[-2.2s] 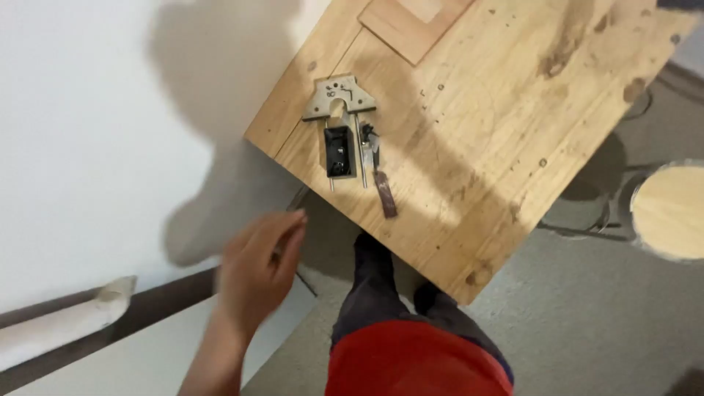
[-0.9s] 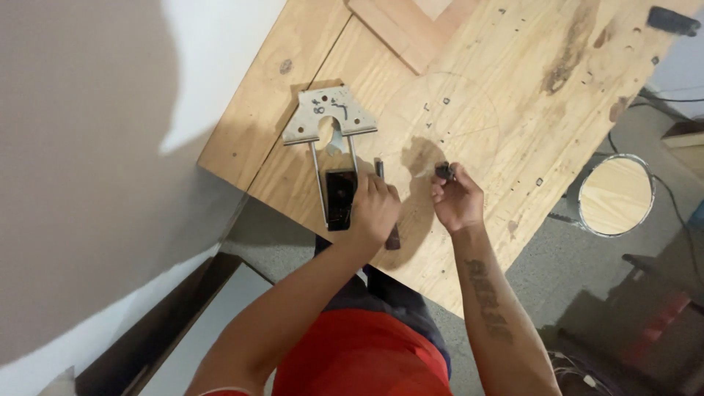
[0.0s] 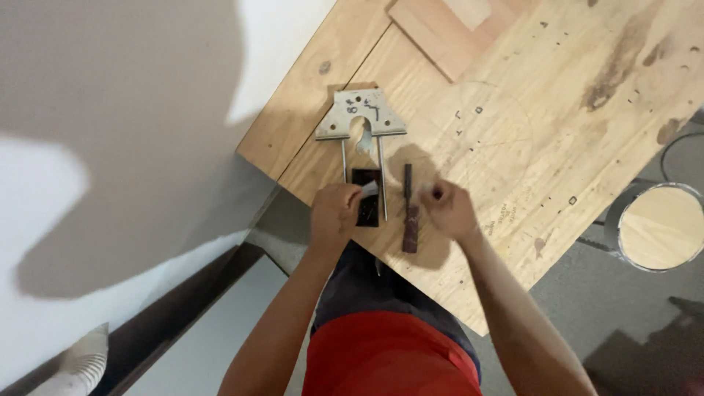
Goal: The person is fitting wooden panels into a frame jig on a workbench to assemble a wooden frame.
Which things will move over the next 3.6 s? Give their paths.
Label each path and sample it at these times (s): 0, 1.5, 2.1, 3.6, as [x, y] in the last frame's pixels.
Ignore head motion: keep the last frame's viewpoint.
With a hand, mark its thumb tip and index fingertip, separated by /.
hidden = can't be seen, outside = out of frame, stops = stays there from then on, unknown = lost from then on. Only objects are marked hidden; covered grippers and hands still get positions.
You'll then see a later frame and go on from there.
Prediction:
metal router edge guide with two rods: [361, 121] [367, 117] [376, 110] [370, 103]
left hand: [359, 189]/[352, 202] [377, 150]/[370, 145] [379, 132]/[371, 137] [374, 209]/[360, 221]
right hand: [419, 194]/[421, 198] [371, 201]/[381, 192] [415, 230]/[420, 224] [386, 131]/[408, 75]

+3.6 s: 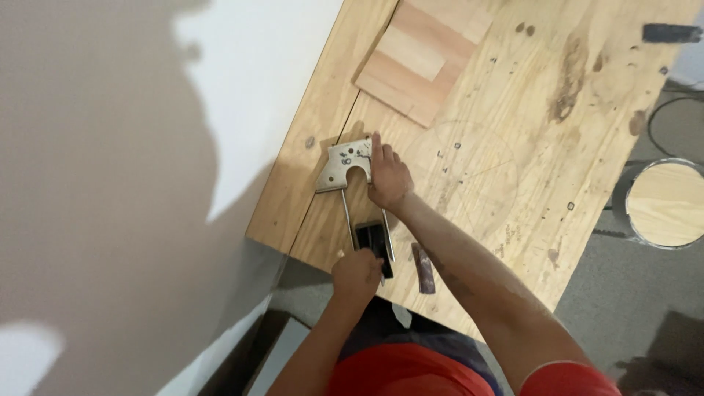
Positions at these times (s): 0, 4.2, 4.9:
small black plastic box: [374, 246] outside hidden
left hand: [380, 260]/[370, 275] outside outside
right hand: [373, 187]/[379, 135] outside outside

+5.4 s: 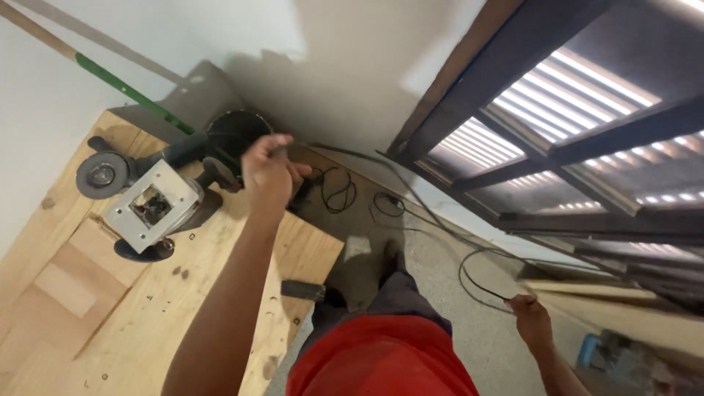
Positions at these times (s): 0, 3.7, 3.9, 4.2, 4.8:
black power cord: [412, 198] [115, 282] [115, 282] [115, 282] hidden
striped wooden panel with notched edge: [75, 286] [75, 286] [75, 286] [75, 286] [94, 281]
left hand: [287, 151]/[298, 145] [238, 340]/[239, 334] [244, 331]/[240, 326] [246, 325]/[244, 321] [82, 332]/[68, 341]

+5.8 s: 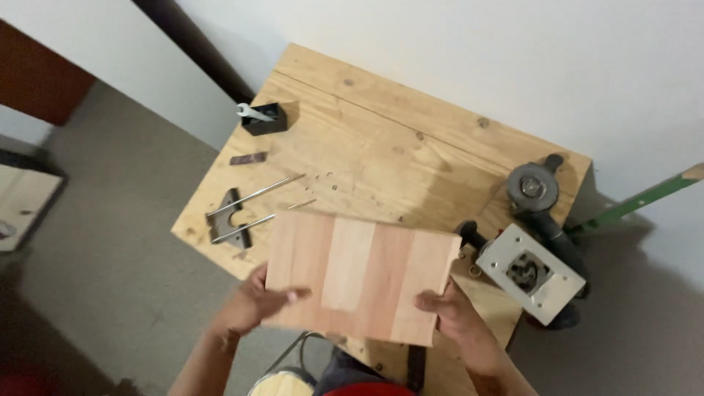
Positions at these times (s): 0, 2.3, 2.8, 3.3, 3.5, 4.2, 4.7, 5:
striped wooden panel with notched edge: [359, 277] outside outside outside outside outside outside outside
left hand: [302, 285]/[305, 259] outside outside outside outside outside outside outside

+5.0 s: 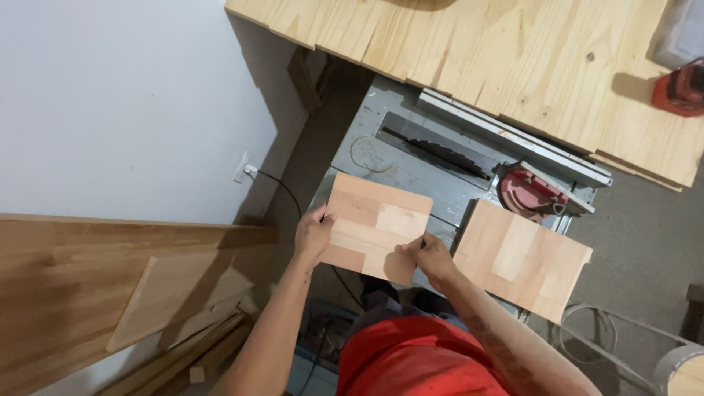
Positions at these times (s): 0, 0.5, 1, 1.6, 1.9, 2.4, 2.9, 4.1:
patchwork wooden panel: [375, 228] [389, 240] [438, 260] [452, 222] [498, 234] [517, 224] [562, 306] outside
pale wooden panel with dark emblem: hidden hidden [538, 294] [583, 296] [615, 300] [632, 317] [662, 393] outside
left hand: [337, 215]/[329, 207] [349, 233]/[341, 214] [399, 242]/[392, 236] [446, 233]/[427, 208] [509, 253]/[478, 235] [538, 238]/[512, 222] [597, 290]/[570, 260] outside
right hand: [398, 243]/[407, 235] [435, 247]/[436, 237] [552, 300]/[540, 278] [664, 329]/[625, 295] [692, 321]/[653, 288] outside/[676, 312] outside/[687, 395] outside

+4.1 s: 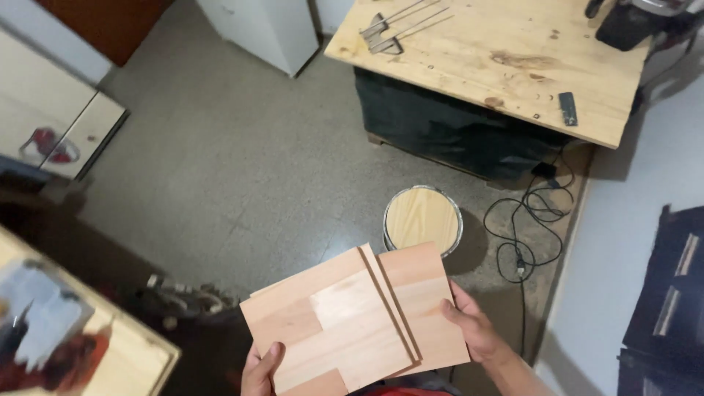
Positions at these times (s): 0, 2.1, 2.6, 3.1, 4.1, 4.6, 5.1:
metal router edge guide with two rods: [384, 34] outside outside outside stops
patchwork wooden panel: [328, 324] hidden hidden outside [367, 18] [370, 32] [362, 42]
left hand: [278, 343]/[281, 323] [382, 3]/[383, 2] outside outside outside outside [376, 14]/[376, 26]

